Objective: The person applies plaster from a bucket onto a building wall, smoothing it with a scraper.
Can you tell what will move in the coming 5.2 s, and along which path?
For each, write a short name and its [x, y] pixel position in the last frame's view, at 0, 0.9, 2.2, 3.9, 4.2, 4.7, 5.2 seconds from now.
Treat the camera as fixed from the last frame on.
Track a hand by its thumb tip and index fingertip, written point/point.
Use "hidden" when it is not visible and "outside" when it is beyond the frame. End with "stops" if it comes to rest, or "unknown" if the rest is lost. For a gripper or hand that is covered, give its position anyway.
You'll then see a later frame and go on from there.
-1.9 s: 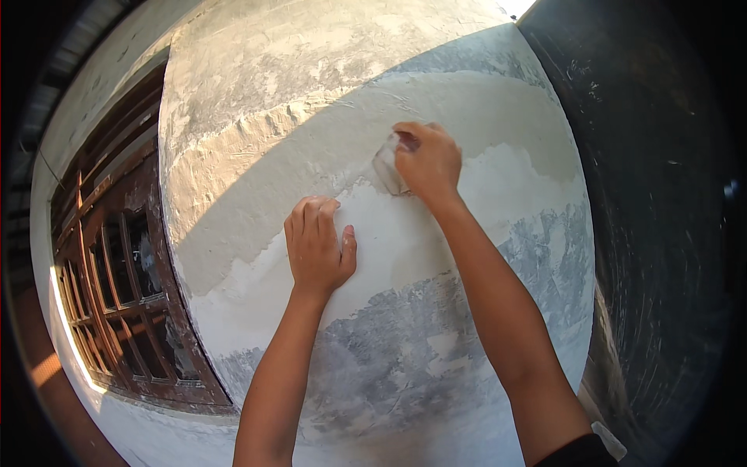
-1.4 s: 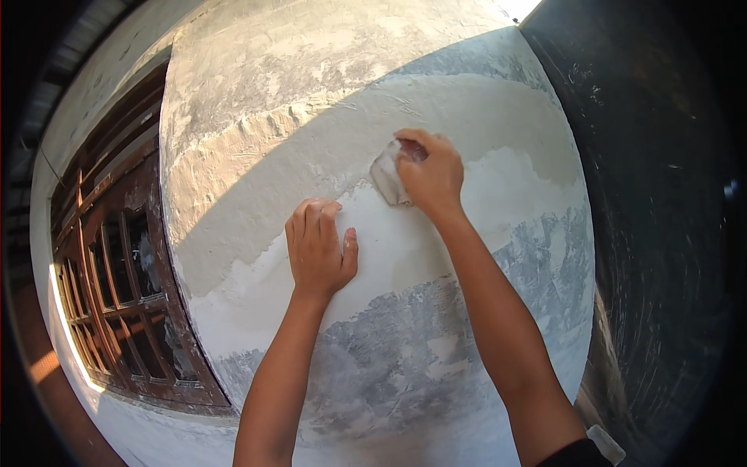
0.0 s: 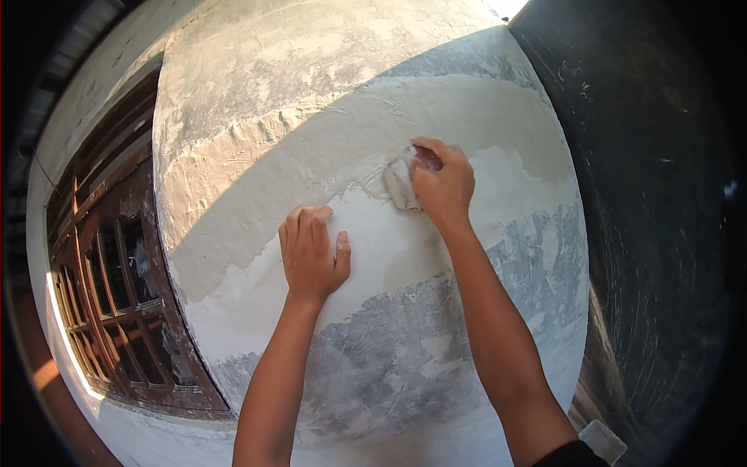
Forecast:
plaster-covered red scraper: [409, 176] [405, 145] [385, 182] [571, 332] [582, 385] [580, 455] outside
right hand: [419, 164]/[414, 144] [416, 137]/[412, 118] [399, 168]/[393, 152] [582, 321]/[575, 304] [590, 380]/[587, 365] [586, 451]/[591, 438] outside

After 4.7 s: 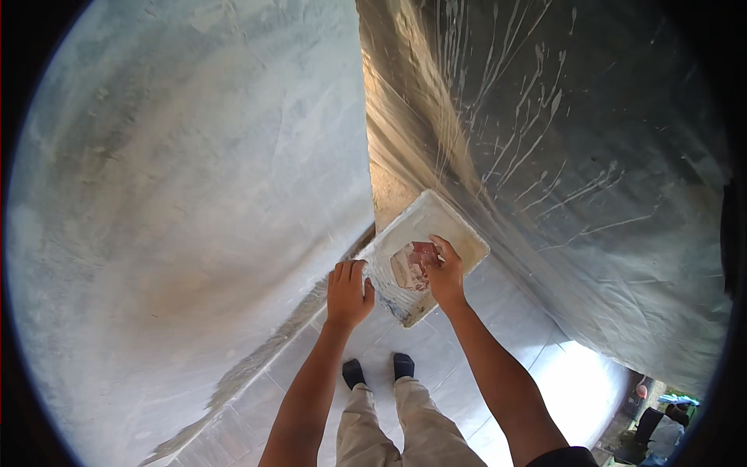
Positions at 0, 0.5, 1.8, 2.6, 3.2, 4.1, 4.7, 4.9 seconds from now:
plaster-covered red scraper: [413, 265] [413, 302] [434, 272] [432, 309] [425, 300] [424, 263] stops
left hand: [366, 283]/[364, 264] [375, 310]/[353, 292] [384, 304]/[381, 305] [379, 302]/[374, 304] [373, 301]/[368, 301] [378, 302]/[371, 303] stops
right hand: [423, 259]/[427, 237] [423, 298]/[425, 283] [440, 270]/[437, 261] [439, 310]/[445, 306] [431, 305]/[439, 302] [431, 261]/[426, 252] [430, 265]/[427, 252] [429, 268]/[426, 255]

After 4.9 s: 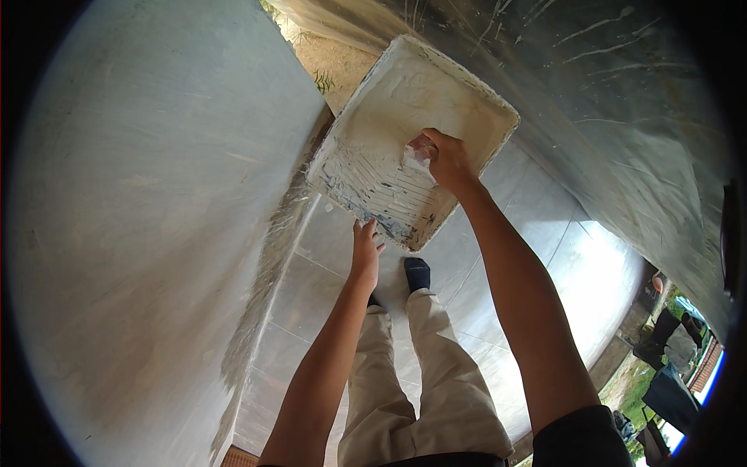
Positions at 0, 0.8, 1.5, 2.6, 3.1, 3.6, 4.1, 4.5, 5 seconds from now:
plaster-covered red scraper: [420, 153] [400, 189] [388, 78] hidden hidden hidden hidden hidden hidden
left hand: [370, 217]/[362, 215] [367, 223]/[358, 219] [275, 170]/[228, 126] unknown
right hand: [430, 151]/[421, 134] [413, 182]/[405, 169] [426, 71]/[410, 47] unknown

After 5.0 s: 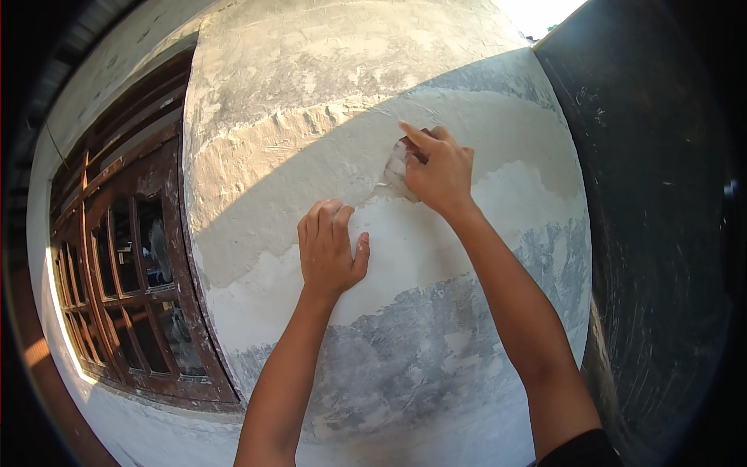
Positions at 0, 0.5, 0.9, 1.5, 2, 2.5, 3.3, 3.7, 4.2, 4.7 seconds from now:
plaster-covered red scraper: [406, 167] [444, 161] [402, 185] [393, 175] [438, 167] [412, 188] [388, 184] [415, 171] [390, 188] [427, 176]
right hand: [418, 157]/[403, 130] [438, 158]/[436, 131] [422, 169]/[416, 143] [414, 165]/[412, 138] [429, 162]/[433, 138] [424, 179]/[425, 155] [418, 170]/[422, 144] [420, 162]/[423, 139] [418, 173]/[419, 150] [435, 169]/[439, 145]

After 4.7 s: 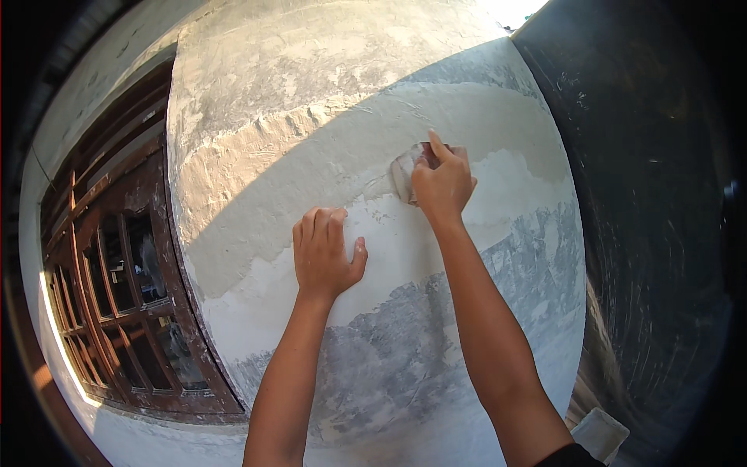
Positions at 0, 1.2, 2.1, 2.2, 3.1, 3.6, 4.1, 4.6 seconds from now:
plaster-covered red scraper: [412, 172] [427, 171] [406, 209] [409, 207] [409, 196] [405, 185] [405, 190] [400, 220]
right hand: [420, 165]/[422, 140] [433, 163]/[435, 138] [402, 229]/[390, 208] [402, 230]/[390, 208] [402, 221]/[391, 198] [400, 210]/[387, 188] [401, 214]/[387, 192] [393, 241]/[381, 223]

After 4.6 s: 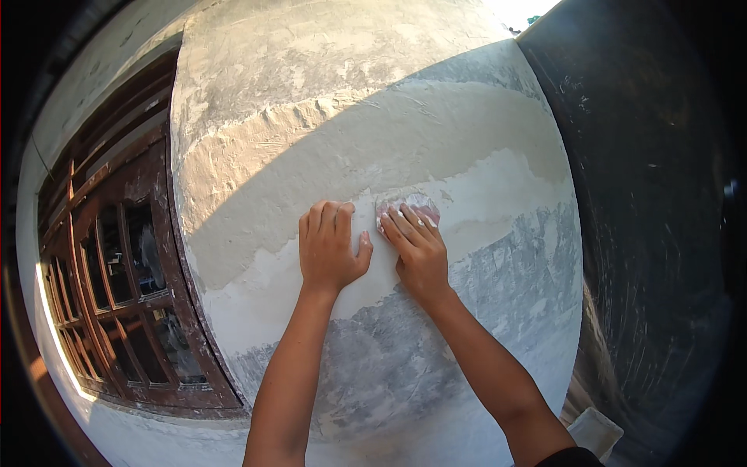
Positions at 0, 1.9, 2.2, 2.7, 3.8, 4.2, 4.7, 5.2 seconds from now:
plaster-covered red scraper: [406, 215] [594, 351] [600, 389] [583, 449] [581, 458] [568, 446] stops
left hand: [362, 235]/[353, 211] [568, 378]/[570, 363] [578, 403]/[581, 390] [557, 457]/[561, 447] outside outside stops
right hand: [398, 235]/[387, 217] [600, 353]/[601, 341] [606, 390]/[607, 383] [590, 451]/[591, 442] [586, 458]/[585, 453] [574, 446]/[571, 439] stops

